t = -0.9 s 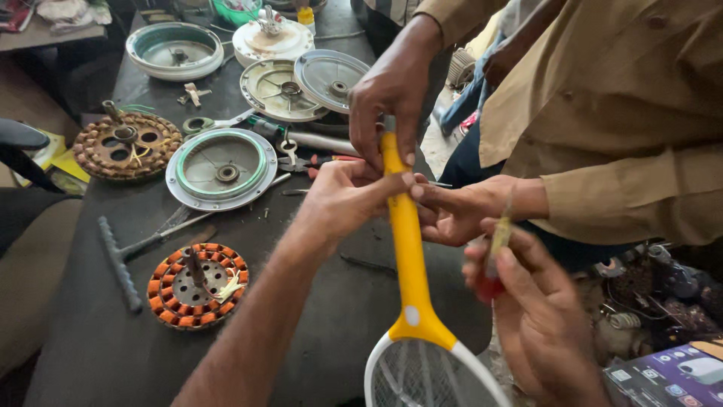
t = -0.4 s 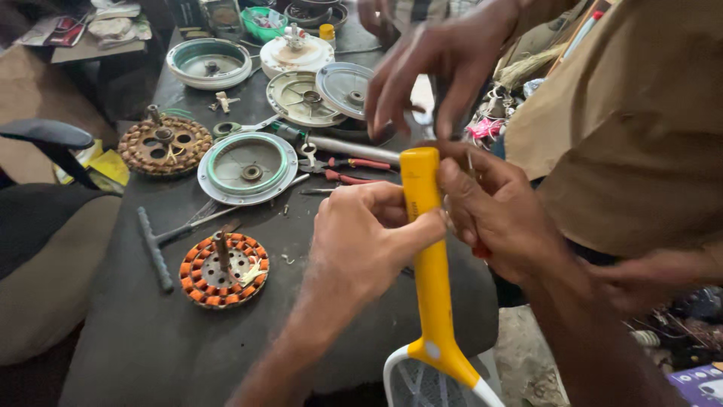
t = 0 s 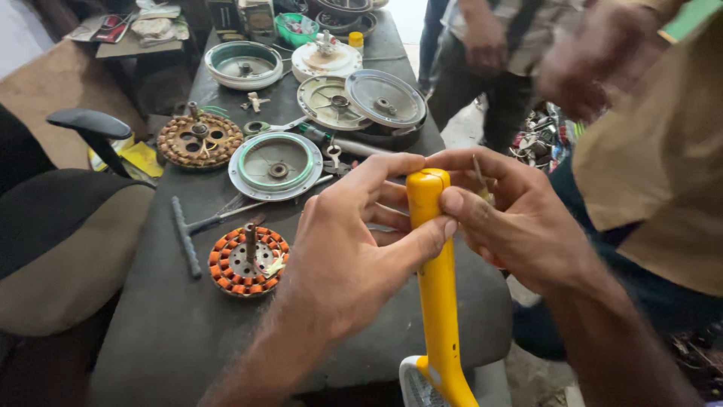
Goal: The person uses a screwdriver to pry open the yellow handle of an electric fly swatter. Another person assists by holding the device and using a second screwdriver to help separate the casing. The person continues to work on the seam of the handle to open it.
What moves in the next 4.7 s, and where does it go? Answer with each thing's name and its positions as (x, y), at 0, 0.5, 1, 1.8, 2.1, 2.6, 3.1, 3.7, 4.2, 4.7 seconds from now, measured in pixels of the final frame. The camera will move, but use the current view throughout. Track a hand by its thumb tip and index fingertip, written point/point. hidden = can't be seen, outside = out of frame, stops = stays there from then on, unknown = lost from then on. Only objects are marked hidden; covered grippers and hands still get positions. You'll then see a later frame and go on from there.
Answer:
yellow electric fly swatter: (441, 322) (436, 321) (445, 329) (444, 334) (442, 337) (437, 340) (440, 340) (445, 341) (451, 347) (446, 347)
small screwdriver with red cap: (486, 201) (473, 196) (480, 204) (510, 282) (501, 288) (502, 294) (500, 342) (516, 286) (522, 283) (491, 264)
left hand: (450, 229)/(430, 170) (429, 219)/(410, 176) (435, 229)/(416, 192) (444, 222)/(415, 196) (454, 223)/(418, 199) (453, 221)/(416, 202) (460, 222)/(417, 199) (460, 221)/(416, 201) (469, 229)/(431, 206) (457, 222)/(427, 198)
right hand: (448, 191)/(429, 171) (433, 190)/(418, 168) (438, 202)/(434, 187) (489, 286)/(473, 248) (474, 284)/(458, 253) (471, 294)/(457, 264) (476, 346)/(463, 311) (492, 295)/(479, 268) (481, 286)/(479, 267) (483, 279)/(477, 272)

